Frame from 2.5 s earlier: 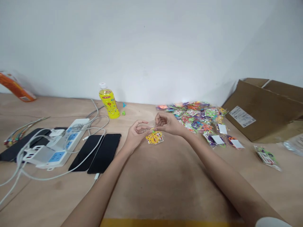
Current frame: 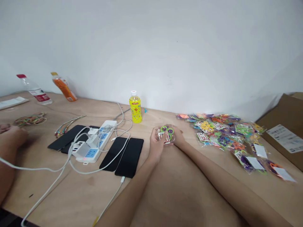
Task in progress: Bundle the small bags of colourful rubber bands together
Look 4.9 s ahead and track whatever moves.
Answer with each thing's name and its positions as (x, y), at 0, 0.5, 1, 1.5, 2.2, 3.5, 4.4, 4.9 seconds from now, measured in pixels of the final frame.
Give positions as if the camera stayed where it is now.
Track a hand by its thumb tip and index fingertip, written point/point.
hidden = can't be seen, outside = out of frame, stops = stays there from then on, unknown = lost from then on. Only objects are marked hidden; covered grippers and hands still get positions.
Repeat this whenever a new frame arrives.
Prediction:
clear bag of green and purple bands: (166, 134) (177, 138) (180, 139) (180, 142) (180, 145) (182, 147) (204, 136) (204, 136)
bag of orange bands with white card: (280, 172) (280, 172) (280, 172) (280, 172) (280, 172) (280, 172) (292, 179) (219, 172)
small green plastic piece: hidden (184, 128) (178, 133) hidden hidden hidden hidden hidden
left hand: (169, 131)/(164, 128) (180, 137)/(173, 130) (184, 143)/(179, 133) (185, 141)/(181, 134) (177, 136)/(173, 133) (184, 144)/(176, 132) (187, 149)/(185, 145) (201, 167)/(197, 153)

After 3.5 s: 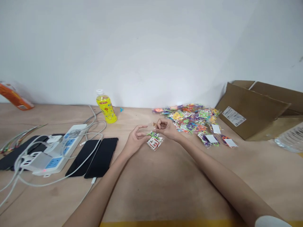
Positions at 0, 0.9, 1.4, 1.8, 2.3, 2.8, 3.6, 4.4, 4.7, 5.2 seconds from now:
clear bag of green and purple bands: (154, 141) (174, 127) stops
bag of orange bands with white card: (229, 141) (234, 147) (182, 155) (133, 128) (126, 129) (128, 129) (150, 140) (163, 145) (165, 147) (163, 152)
small blue plastic piece: (121, 110) (121, 110) (121, 110) (121, 110) (121, 110) (137, 118) (167, 136) (166, 137) (164, 143) hidden
left hand: (152, 137)/(147, 128) (156, 141)/(156, 138) (168, 154)/(166, 143) (142, 128)/(142, 128) (134, 129)/(127, 127) (131, 126)/(132, 128) (154, 135)/(153, 133) (166, 147)/(164, 134) (167, 149)/(166, 136) (165, 143)/(162, 139)
right hand: (152, 132)/(160, 129) (232, 151)/(228, 144) (185, 161)/(183, 156) (142, 140)/(141, 128) unknown

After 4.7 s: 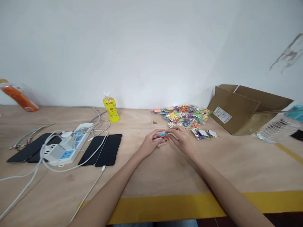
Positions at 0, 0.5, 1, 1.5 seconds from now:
left hand: (165, 140)/(165, 131) (164, 135)/(161, 133) (160, 134)/(158, 133) (158, 133)/(155, 134)

